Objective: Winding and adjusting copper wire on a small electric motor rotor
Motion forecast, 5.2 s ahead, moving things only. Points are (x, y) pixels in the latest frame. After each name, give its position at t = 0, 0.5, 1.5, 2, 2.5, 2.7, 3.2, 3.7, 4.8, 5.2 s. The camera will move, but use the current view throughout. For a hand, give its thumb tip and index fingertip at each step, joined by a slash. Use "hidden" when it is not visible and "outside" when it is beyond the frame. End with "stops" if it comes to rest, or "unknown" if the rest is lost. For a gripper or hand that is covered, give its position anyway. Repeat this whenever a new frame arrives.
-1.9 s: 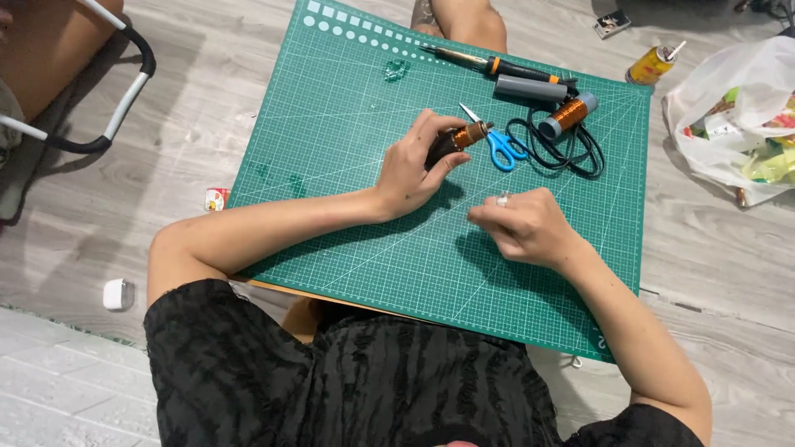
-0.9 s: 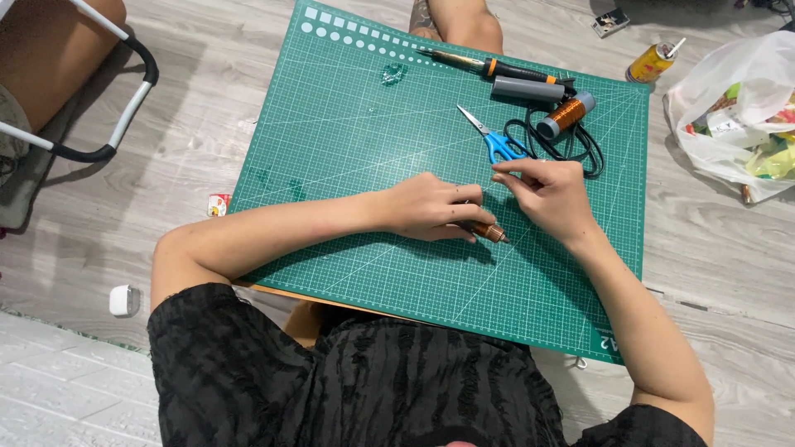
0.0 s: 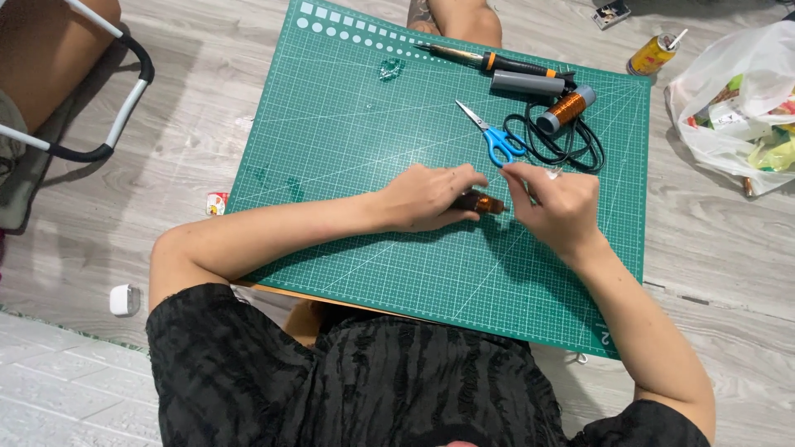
small motor rotor with copper windings: (477, 202) (467, 167) (475, 193) (479, 212) (480, 205) (469, 187) (470, 171) (483, 203) (469, 172) (466, 167)
left hand: (477, 216)/(485, 180) (472, 178)/(475, 151) (477, 204)/(485, 179) (476, 222)/(488, 200) (481, 215)/(478, 193) (472, 199)/(467, 180) (474, 183)/(468, 158) (477, 215)/(484, 190) (473, 181)/(479, 157) (475, 178)/(480, 160)
right hand: (512, 168)/(507, 165) (484, 190)/(481, 193) (487, 200)/(481, 190) (486, 204)/(479, 203) (490, 182)/(491, 182) (484, 186)/(484, 190) (488, 187)/(484, 190) (491, 190)/(488, 190) (484, 185)/(479, 183) (482, 182)/(477, 175)

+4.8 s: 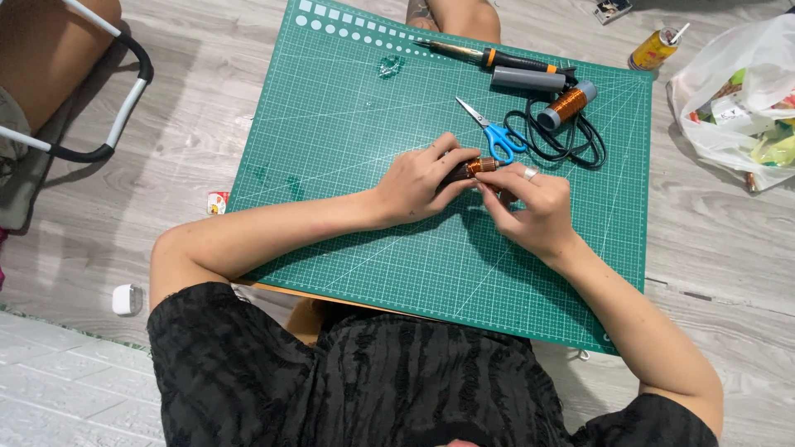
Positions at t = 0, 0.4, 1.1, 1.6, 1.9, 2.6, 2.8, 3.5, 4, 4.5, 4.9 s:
small motor rotor with copper windings: (468, 169) (466, 164) (465, 150) (458, 149) (453, 151) (455, 150) (455, 151) (451, 149) stops
small coil of thin copper wire: (506, 196) (501, 189) (493, 175) (485, 176) (479, 176) (490, 173) (495, 173) (496, 176) (479, 171) (470, 171) hidden
left hand: (472, 178)/(479, 153) (475, 175)/(480, 157) (468, 154)/(473, 150) (467, 161)/(471, 151) (477, 185)/(474, 147) (467, 174)/(474, 147) (464, 174)/(473, 150) (464, 155)/(470, 145) (471, 162)/(470, 144) (470, 158)/(471, 144) (467, 156)/(467, 142)
right hand: (484, 181)/(478, 180) (482, 179)/(477, 172) (483, 179)/(477, 166) (479, 185)/(477, 167) (478, 185)/(478, 169) (488, 183)/(486, 168) (493, 178)/(489, 167) (496, 175)/(490, 173) (490, 177)/(490, 178) (495, 165)/(492, 170) (521, 149)/(505, 159)

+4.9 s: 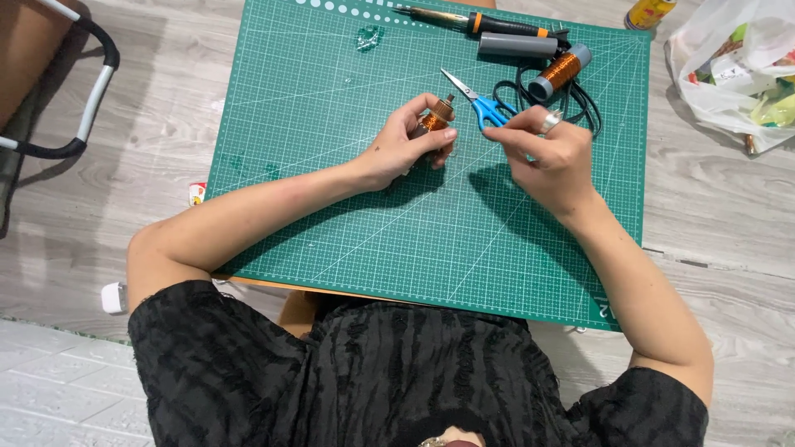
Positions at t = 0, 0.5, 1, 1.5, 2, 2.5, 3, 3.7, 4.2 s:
small motor rotor with copper windings: (432, 123) (426, 116) (411, 106) (371, 53) (385, 68) (427, 112) (422, 114) (429, 118) (438, 138)
small coil of thin copper wire: hidden hidden hidden hidden hidden (589, 145) (589, 145) (601, 134) (600, 130)
left hand: (452, 134)/(451, 118) (446, 125)/(442, 115) (435, 111)/(421, 97) (398, 60)/(373, 43) (411, 77)/(394, 59) (448, 124)/(439, 104) (441, 128)/(434, 109) (446, 126)/(440, 114) (456, 151)/(453, 132)
right hand: (508, 123)/(491, 135) (569, 98)/(558, 85) (610, 90)/(599, 73) (604, 104)/(593, 86) (586, 113)/(576, 108) (479, 148)/(476, 111) (468, 147)/(458, 142) (474, 148)/(453, 151) (481, 151)/(460, 160)

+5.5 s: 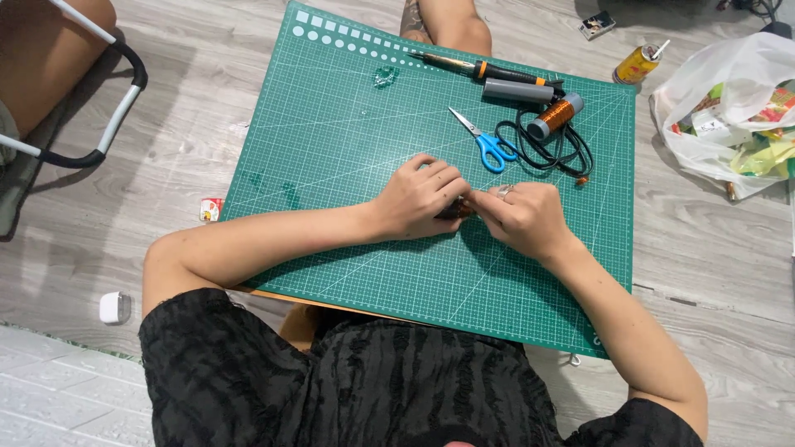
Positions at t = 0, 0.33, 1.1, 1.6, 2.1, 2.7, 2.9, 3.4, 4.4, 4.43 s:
small motor rotor with copper windings: (457, 207) (452, 206) (455, 186) (452, 171) (450, 168) (462, 204) (465, 217) (458, 205) (462, 190) (462, 189)
small coil of thin copper wire: (581, 181) (581, 181) (574, 194) (582, 194) (581, 199) (576, 203) (573, 214) (568, 207) (558, 190) (558, 194)
left hand: (465, 209)/(461, 192) (468, 211)/(455, 189) (460, 194)/(460, 175) (464, 190)/(456, 164) (469, 182)/(456, 156) (474, 213)/(471, 191) (470, 222)/(475, 203) (468, 217)/(464, 189) (466, 203)/(468, 177) (465, 202)/(467, 176)
right hand: (477, 191)/(474, 195) (472, 194)/(475, 197) (476, 191)/(473, 191) (492, 185)/(470, 181) (490, 182)/(466, 180) (492, 197)/(468, 192) (489, 195)/(477, 191) (476, 196)/(476, 198) (489, 190)/(476, 194) (489, 191)/(476, 194)

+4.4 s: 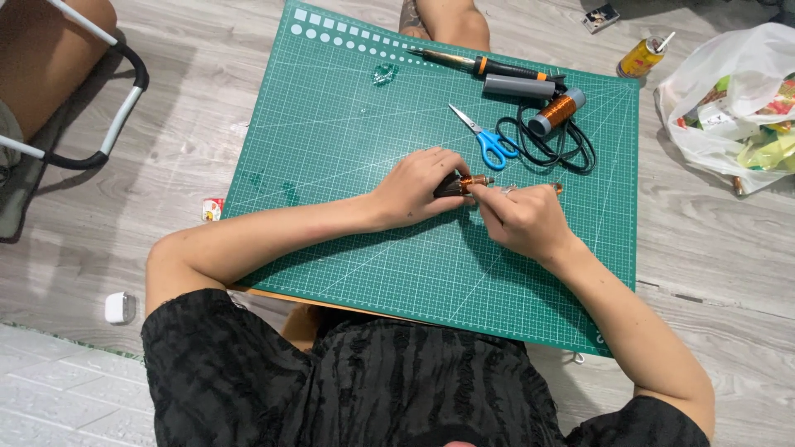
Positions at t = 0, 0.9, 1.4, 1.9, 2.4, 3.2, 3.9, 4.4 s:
small motor rotor with copper windings: (461, 185) (458, 193) (464, 204) (467, 207) (456, 194) (455, 169) (454, 165) (445, 154)
small coil of thin copper wire: (558, 189) hidden hidden hidden hidden hidden hidden (488, 173)
left hand: (464, 198)/(466, 172) (474, 209)/(466, 181) (474, 221)/(469, 194) (475, 219)/(470, 193) (466, 203)/(470, 179) (473, 180)/(473, 158) (464, 174)/(467, 170) (464, 165)/(463, 155)
right hand: (488, 187)/(475, 190) (491, 196)/(477, 201) (496, 198)/(474, 187) (482, 183)/(482, 179) (473, 194)/(476, 195) (474, 189)/(467, 186) (468, 191)/(476, 160) (473, 178)/(483, 159)

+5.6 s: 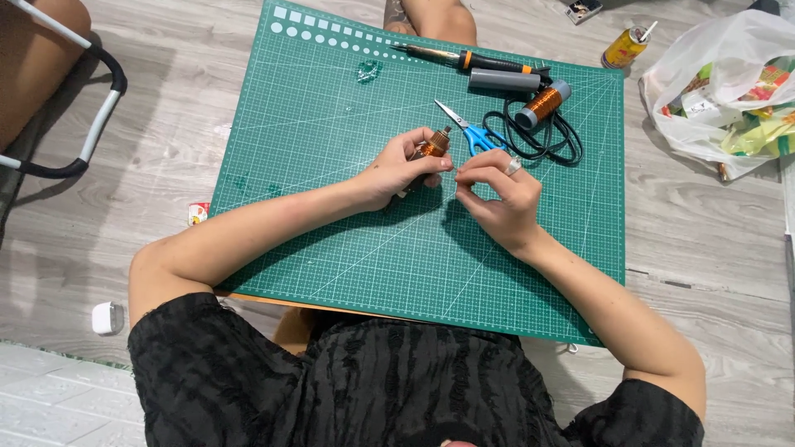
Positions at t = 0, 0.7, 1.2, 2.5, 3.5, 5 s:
small coil of thin copper wire: (466, 183) (470, 182) (467, 179) (501, 149) (504, 147) (521, 131)
left hand: (451, 164)/(443, 153) (448, 164)/(443, 150) (447, 166)/(436, 144) (441, 157)/(432, 142) (440, 156)/(432, 139) (441, 161)/(436, 137)
right hand: (456, 173)/(458, 176) (461, 169)/(480, 163) (463, 165)/(464, 154) (492, 149)/(517, 125) (499, 149)/(521, 130) (514, 133)/(542, 130)

